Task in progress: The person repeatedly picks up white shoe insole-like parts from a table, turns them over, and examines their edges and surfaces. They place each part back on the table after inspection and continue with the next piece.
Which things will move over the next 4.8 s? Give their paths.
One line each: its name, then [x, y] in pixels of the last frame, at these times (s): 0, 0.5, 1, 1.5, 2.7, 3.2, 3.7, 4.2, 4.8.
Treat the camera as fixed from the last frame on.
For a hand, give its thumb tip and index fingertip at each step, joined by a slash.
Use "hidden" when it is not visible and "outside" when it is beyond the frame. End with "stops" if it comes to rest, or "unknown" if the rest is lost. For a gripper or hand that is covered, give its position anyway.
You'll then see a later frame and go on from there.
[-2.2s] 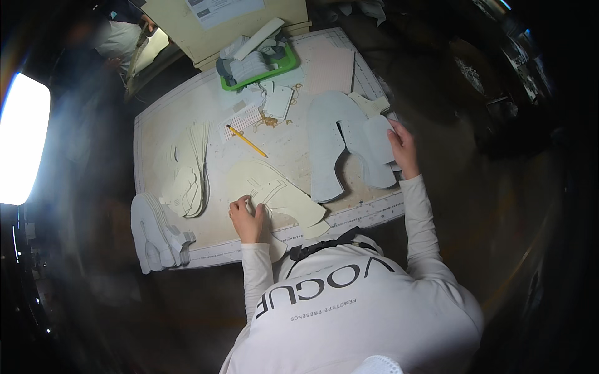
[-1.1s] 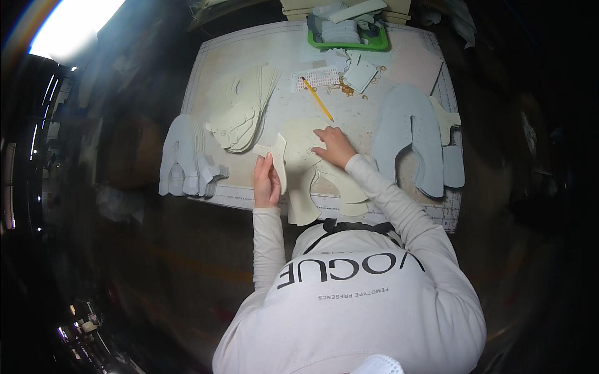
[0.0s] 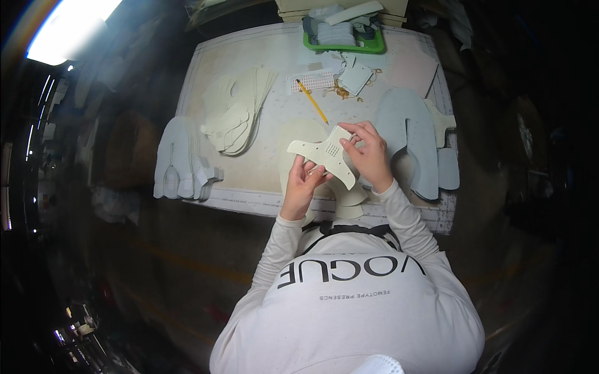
cream T-shaped perforated piece: [327, 154] [427, 110] [438, 121] stops
cream U-shaped shoe upper: [314, 134] [314, 134] [314, 134] [314, 134] [326, 120] [319, 157] [323, 152] [329, 180] [328, 191]
left hand: [322, 167]/[316, 144] [312, 163]/[314, 154] [270, 162]/[271, 156] [269, 177]/[266, 174] [257, 175]/[258, 166] [273, 145]/[273, 140] [308, 129]/[312, 136] [293, 151]/[317, 155] [289, 166]/[316, 171]
right hand: [345, 140]/[342, 123] [440, 107]/[441, 103] [449, 121]/[452, 117] [390, 114]/[393, 111] [357, 103]/[342, 91] [349, 145]/[344, 140] [344, 123]/[338, 115] [340, 137]/[323, 149] [344, 148]/[328, 172]

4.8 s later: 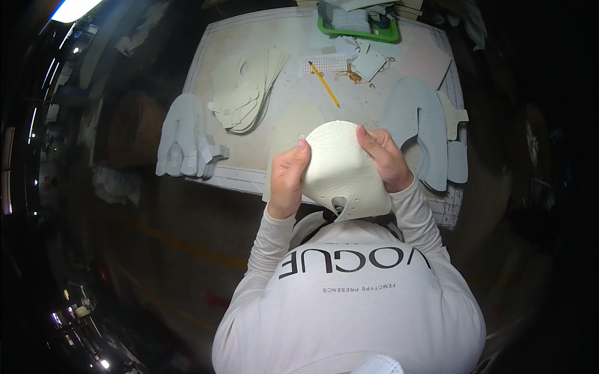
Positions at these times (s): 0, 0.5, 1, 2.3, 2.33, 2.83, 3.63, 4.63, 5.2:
cream U-shaped shoe upper: [340, 168] [330, 161] [333, 166] [326, 123] [326, 122] [315, 127] [301, 122] [335, 118] [337, 96]
left hand: [301, 140]/[328, 148] [300, 122]/[326, 135] [295, 128]/[323, 141] [300, 78]/[301, 99] [296, 75]/[298, 97] [265, 60]/[270, 82] [237, 66]/[244, 81] [344, 118]/[344, 117] [341, 144]/[342, 143]
right hand: [358, 127]/[340, 151] [339, 134]/[322, 131] [345, 135]/[327, 158] [319, 128]/[318, 126] [318, 131]/[316, 127] [327, 169]/[320, 160] [365, 221]/[365, 227] [335, 90]/[334, 88] [340, 33]/[346, 38]

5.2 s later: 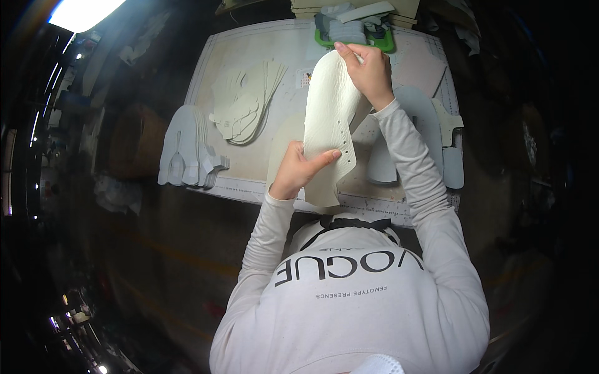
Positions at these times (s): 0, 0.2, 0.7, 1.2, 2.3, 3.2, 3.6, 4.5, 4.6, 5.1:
cream U-shaped shoe upper: [332, 108] [334, 105] [343, 97] [343, 71] hidden [321, 115] stops
cream U-shaped shoe upper: [290, 136] [290, 136] [290, 136] [304, 148] [322, 149] [326, 166] [325, 150] [306, 141] [301, 141] [293, 146]
left hand: [337, 154]/[338, 153] [339, 170]/[341, 168] [335, 197]/[340, 192] [288, 135]/[277, 126] [297, 128]/[308, 134] [293, 143]/[317, 153] [312, 130]/[311, 138] [257, 84]/[262, 108] [249, 82]/[256, 106] [230, 80]/[240, 101]
right hand: [335, 46]/[341, 50] [339, 33]/[345, 39] [356, 25]/[358, 27] [342, 46]/[336, 36] [342, 111]/[324, 112] [342, 128]/[325, 151] [323, 134]/[329, 141] [313, 165]/[311, 151] [314, 171]/[313, 157] [339, 215]/[354, 215]

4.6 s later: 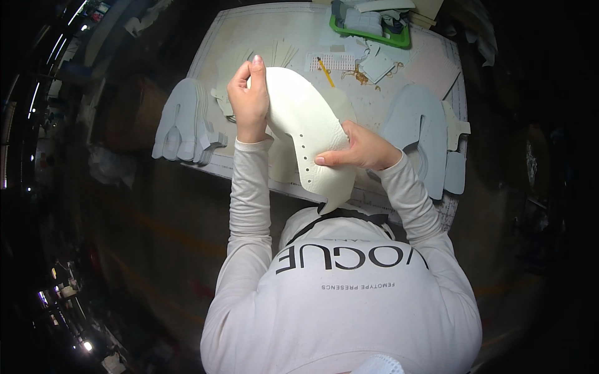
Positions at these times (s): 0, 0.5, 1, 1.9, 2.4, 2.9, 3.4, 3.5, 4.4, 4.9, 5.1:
cream U-shaped shoe upper: [341, 105] [341, 105] [341, 105] [341, 105] [341, 105] [341, 105] [341, 105] [341, 105] [335, 128] [333, 135] [296, 127]
cream U-shaped shoe upper: [309, 123] [302, 127] [312, 129] [328, 129] [343, 105] [350, 100] [358, 86] [366, 72] [317, 136] [332, 145] [298, 137]
left hand: [258, 58]/[263, 83] [237, 54]/[246, 76] [258, 71]/[263, 89] [331, 116]/[330, 113] [344, 144]/[345, 139] [340, 181]/[344, 176] [325, 191]/[329, 188] [313, 173]/[313, 166] [282, 153]/[276, 144] [317, 148]/[320, 135] [279, 134]/[284, 128]
right hand: [318, 158]/[317, 143] [339, 206]/[353, 207] [380, 222]/[377, 227] [327, 100]/[324, 97] [360, 42]/[365, 55] [370, 24]/[377, 30] [395, 13]/[396, 17] [395, 10]/[395, 12] [335, 103]/[333, 94] [333, 130]/[327, 124] [318, 132]/[305, 128]

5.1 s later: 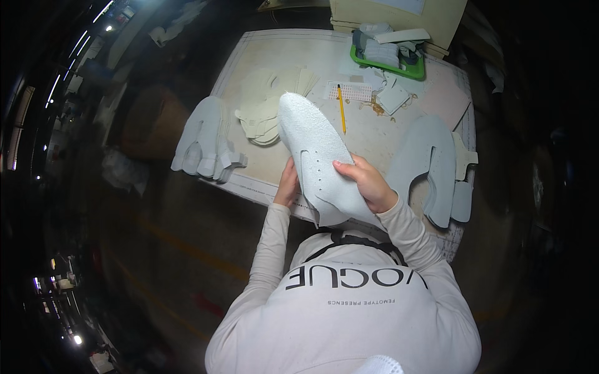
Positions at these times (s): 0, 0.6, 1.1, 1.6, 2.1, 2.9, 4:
cream U-shaped shoe upper: [316, 154] [323, 155] [314, 147] [315, 148] [395, 126] [428, 153] [428, 153]
cream U-shaped shoe upper: [316, 164] [321, 160] [314, 150] [314, 150] [395, 129] [428, 153] hidden
left hand: [298, 159]/[303, 153] [298, 181]/[288, 173] [284, 179]/[277, 173] [287, 181]/[284, 171] [380, 185]/[387, 158] [308, 125]/[302, 109] [283, 136]/[266, 107]
right hand: [337, 162]/[325, 157] [356, 184]/[358, 161] [342, 175]/[339, 155] [340, 174]/[337, 157] [434, 156]/[427, 137] [444, 188]/[454, 172] [383, 253]/[387, 249]

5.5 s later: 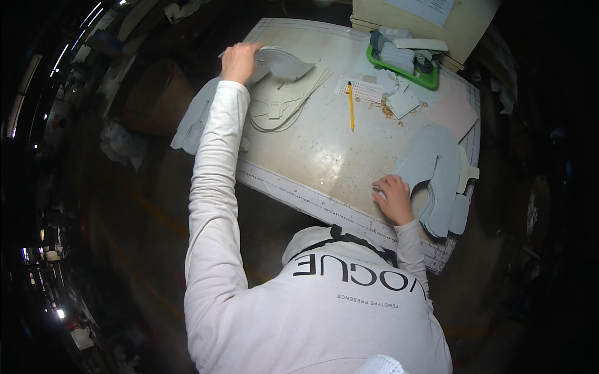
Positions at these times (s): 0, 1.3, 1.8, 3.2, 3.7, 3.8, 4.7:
pair of cream U-shaped shoe uppers: [276, 64] [345, 166] stops
cream T-shaped perforated piece: hidden [335, 138] [344, 150] [382, 174] [468, 166] [463, 168] [468, 170]
small rounded cream and grey piece: hidden hidden hidden [320, 150] [320, 150] [320, 150] [278, 158]
small rounded cream piece: hidden hidden hidden [323, 134] [323, 134] [323, 134] [313, 151]
left hand: [251, 56]/[263, 47] [322, 148]/[313, 139] [332, 132]/[330, 124] [370, 185]/[373, 163] [316, 152]/[315, 138] [314, 151]/[312, 135] [270, 144]/[276, 140]
right hand: [376, 196]/[376, 185] outside [407, 294]/[401, 287] [400, 162]/[407, 150] [477, 168]/[478, 166] [473, 169]/[475, 167] [326, 156]/[319, 147]

